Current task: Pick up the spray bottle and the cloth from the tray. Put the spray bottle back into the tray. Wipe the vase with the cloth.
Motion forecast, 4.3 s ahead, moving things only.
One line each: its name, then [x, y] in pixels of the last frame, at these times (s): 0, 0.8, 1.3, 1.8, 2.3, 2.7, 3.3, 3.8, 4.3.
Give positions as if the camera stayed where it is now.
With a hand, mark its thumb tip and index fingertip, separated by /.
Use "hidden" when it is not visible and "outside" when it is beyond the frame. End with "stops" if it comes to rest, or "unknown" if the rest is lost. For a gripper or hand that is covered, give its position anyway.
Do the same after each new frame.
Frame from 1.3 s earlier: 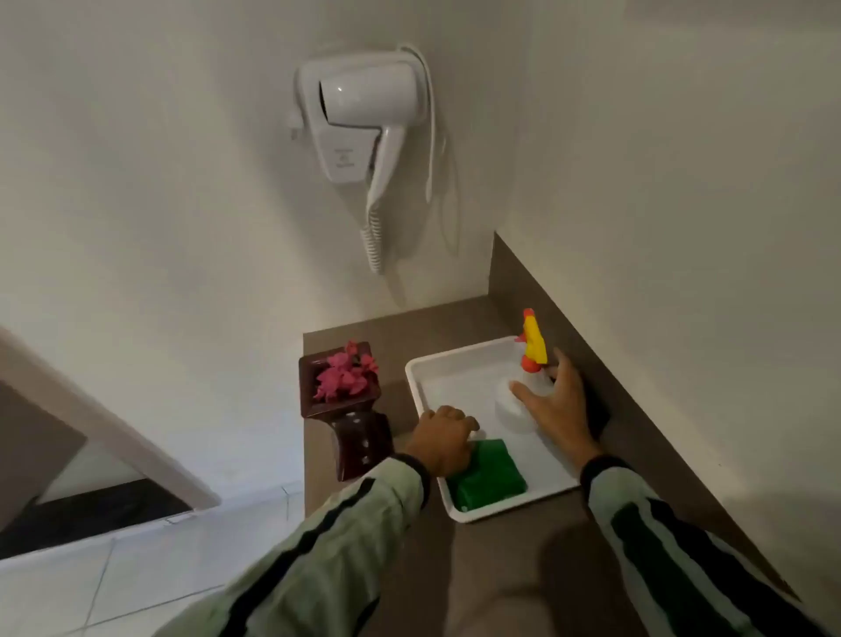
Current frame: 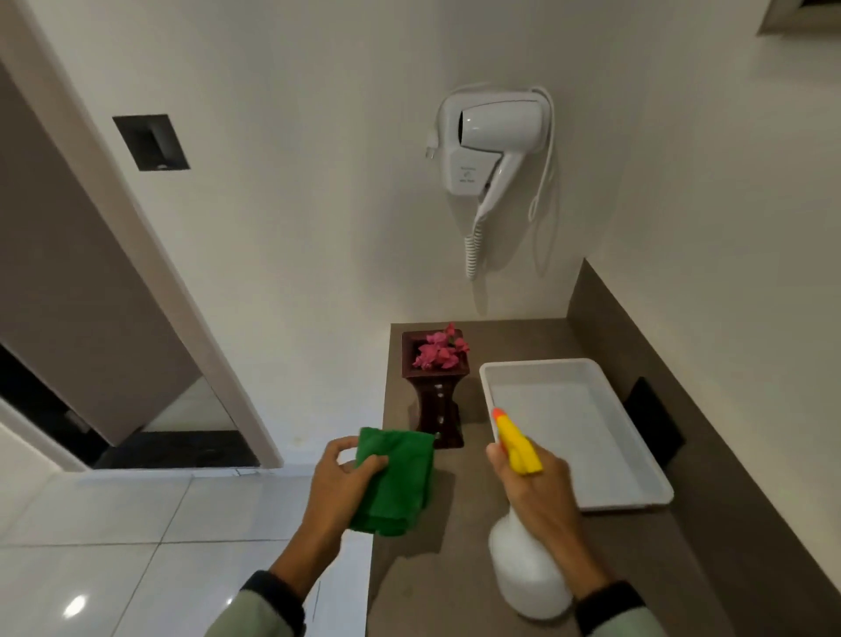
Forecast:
white spray bottle with yellow nozzle: [527, 536] [591, 409] [600, 416] stops
green cloth: [393, 479] [425, 457] [443, 492] [483, 472] [470, 420] [454, 434] [394, 444] [448, 397] [415, 445]
left hand: [385, 456]/[367, 439] [420, 459]/[406, 430] [437, 485]/[430, 446] [425, 360]/[417, 344] [450, 371]/[440, 332] stops
right hand: [492, 446]/[495, 459] [586, 365]/[610, 348] [540, 456]/[563, 427] [481, 452]/[499, 446] [451, 426]/[487, 407] [418, 445]/[458, 421] [396, 453]/[423, 429] [413, 399]/[461, 388] [408, 453]/[442, 430]

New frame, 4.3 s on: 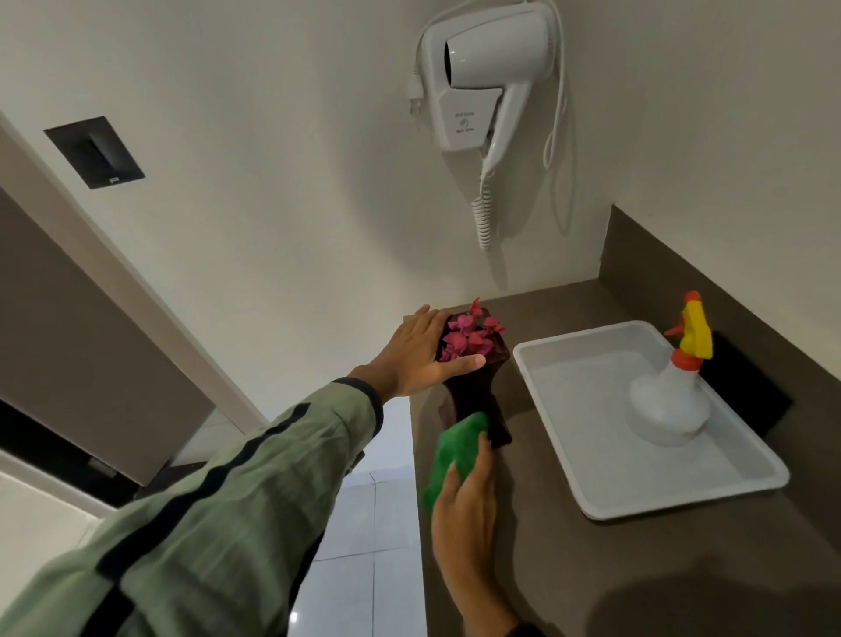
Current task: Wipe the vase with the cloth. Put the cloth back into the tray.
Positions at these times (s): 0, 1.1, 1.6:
green cloth: [455, 456] [595, 469] [606, 462]
left hand: [480, 358]/[455, 311] [565, 455]/[524, 428] [592, 449]/[577, 416]
right hand: [449, 467]/[485, 434] [609, 434]/[611, 423] [627, 459]/[626, 461]

